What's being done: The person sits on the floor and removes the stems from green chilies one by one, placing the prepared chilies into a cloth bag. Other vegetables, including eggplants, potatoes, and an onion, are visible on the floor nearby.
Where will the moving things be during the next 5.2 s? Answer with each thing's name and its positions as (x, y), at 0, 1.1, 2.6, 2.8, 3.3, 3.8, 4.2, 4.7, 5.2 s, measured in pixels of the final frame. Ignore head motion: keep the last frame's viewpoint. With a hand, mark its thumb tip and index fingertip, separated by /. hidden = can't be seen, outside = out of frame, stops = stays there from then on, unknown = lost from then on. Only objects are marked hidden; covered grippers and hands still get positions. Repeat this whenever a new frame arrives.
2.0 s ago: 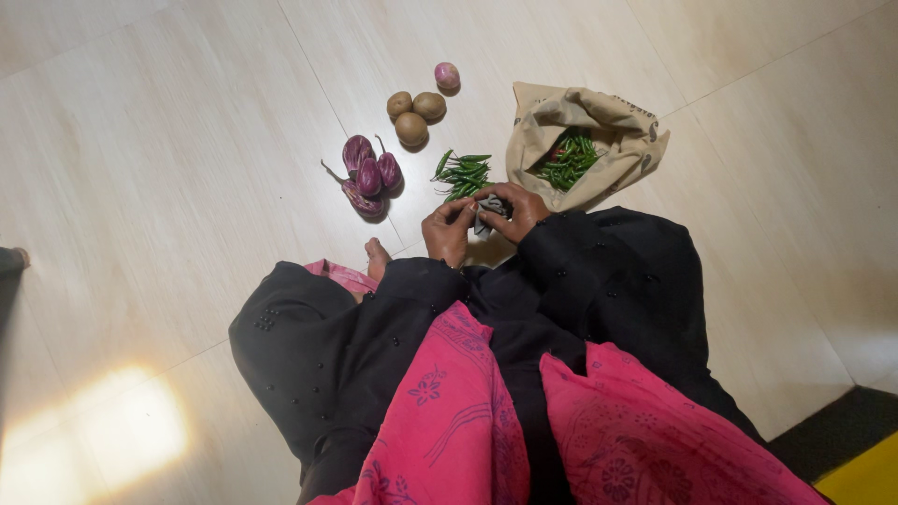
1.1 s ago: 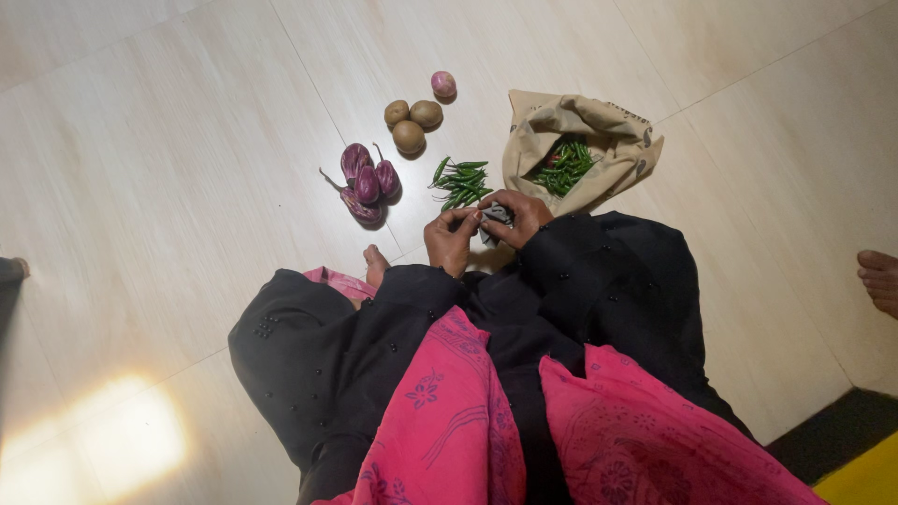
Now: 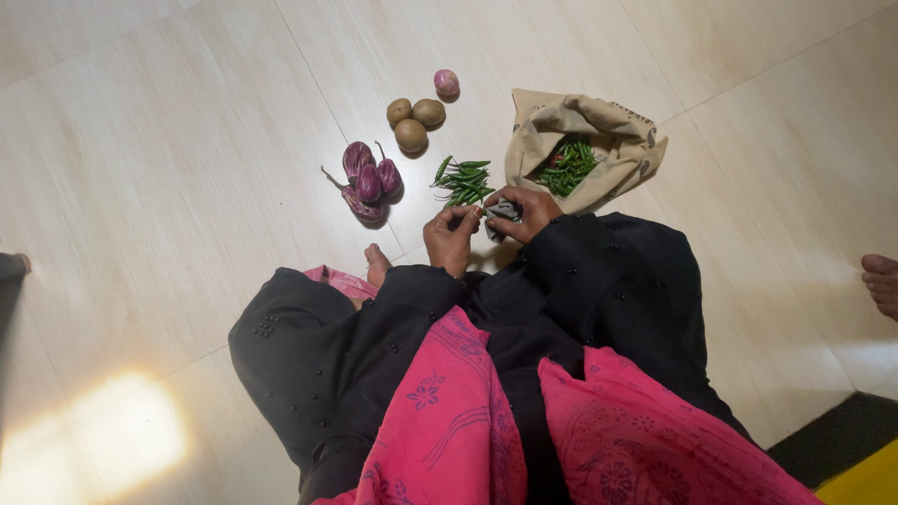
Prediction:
small grey cloth: (502, 216) (514, 208) (492, 213) (492, 214) (491, 215) (492, 216) (495, 215) (507, 194) (499, 204)
left hand: (477, 211)/(476, 210) (476, 208)/(476, 209) (472, 214)/(477, 216) (475, 215)/(474, 212) (469, 210)/(469, 212) (471, 212)/(472, 215) (472, 212)/(473, 213) (452, 202)/(453, 204) (477, 215)/(477, 208)
right hand: (491, 223)/(491, 204) (499, 222)/(500, 204) (484, 211)/(479, 201) (488, 210)/(480, 204) (484, 220)/(479, 208) (482, 222)/(480, 212) (483, 223)/(480, 212) (503, 193)/(497, 184) (487, 209)/(485, 191)

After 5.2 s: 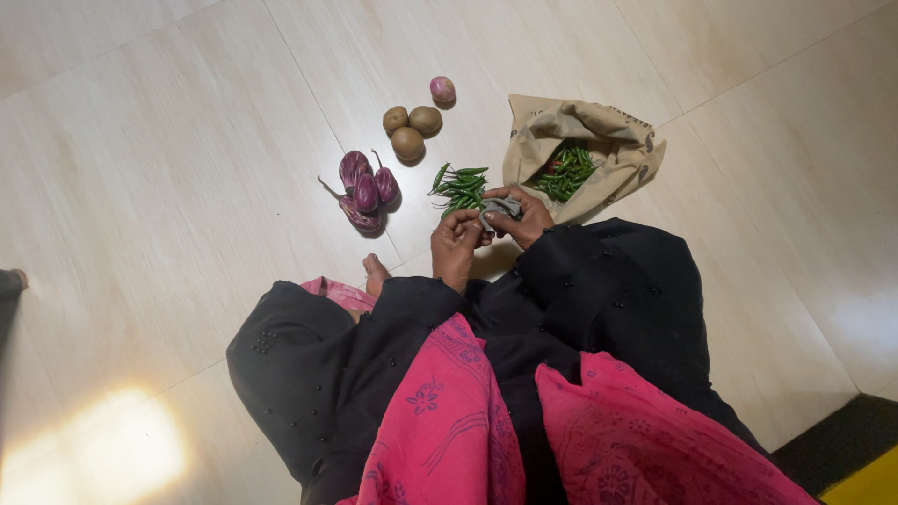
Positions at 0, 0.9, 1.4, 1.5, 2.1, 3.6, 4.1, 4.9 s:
small grey cloth: (500, 210) (495, 228) (500, 210) (500, 214) (504, 217) (512, 202) (487, 237) (493, 229)
left hand: (478, 221)/(478, 214) (480, 232)/(472, 194) (494, 236)/(482, 204) (492, 233)/(481, 214) (490, 230)/(486, 224) (480, 217)/(486, 239) (474, 219)/(480, 226) (483, 232)/(484, 235)
right hand: (487, 216)/(485, 197) (487, 214)/(479, 210) (494, 209)/(490, 200) (491, 211)/(486, 205) (491, 215)/(488, 212) (504, 192)/(499, 188) (488, 210)/(474, 207) (486, 216)/(479, 208)

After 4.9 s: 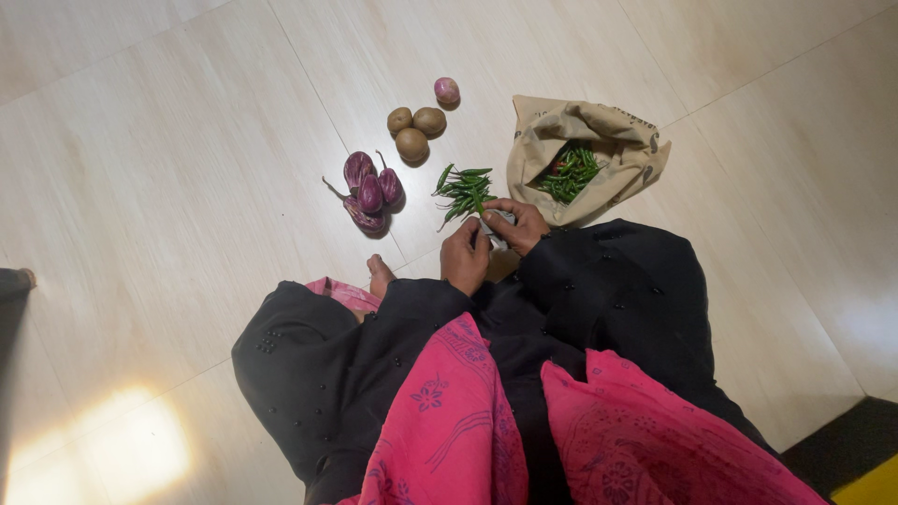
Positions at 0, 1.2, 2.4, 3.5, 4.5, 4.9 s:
small grey cloth: (495, 229) (503, 216) (499, 221) (510, 214) stops
left hand: (485, 232)/(486, 235) (480, 226)/(482, 220) (480, 220)/(483, 218) (467, 214)/(468, 214) (491, 224)/(490, 205) (494, 231)/(492, 219)
right hand: (487, 216)/(481, 208) (493, 216)/(496, 208) (488, 222)/(493, 213) (494, 213)/(498, 207) (492, 216)/(492, 201) (500, 209)/(498, 200)

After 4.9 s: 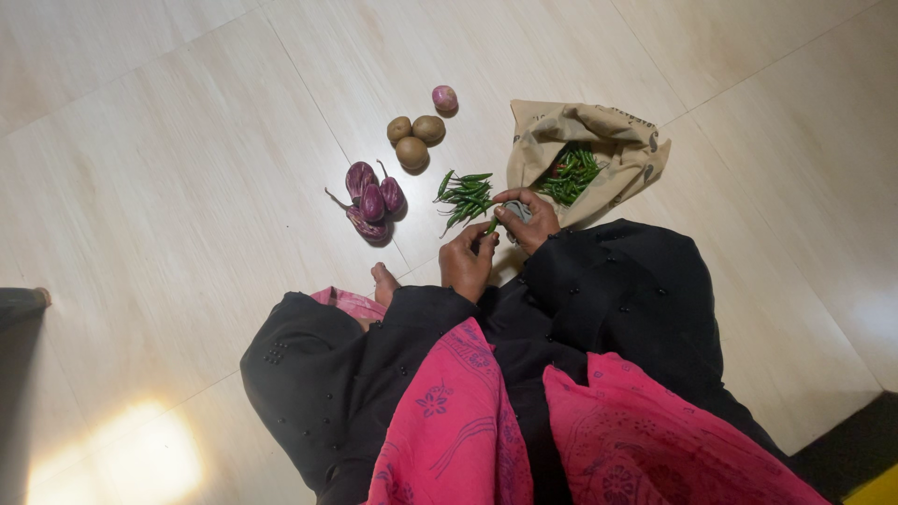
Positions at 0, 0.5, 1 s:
left hand: (493, 235)/(490, 222) (500, 236)/(512, 244) (499, 234)/(507, 244)

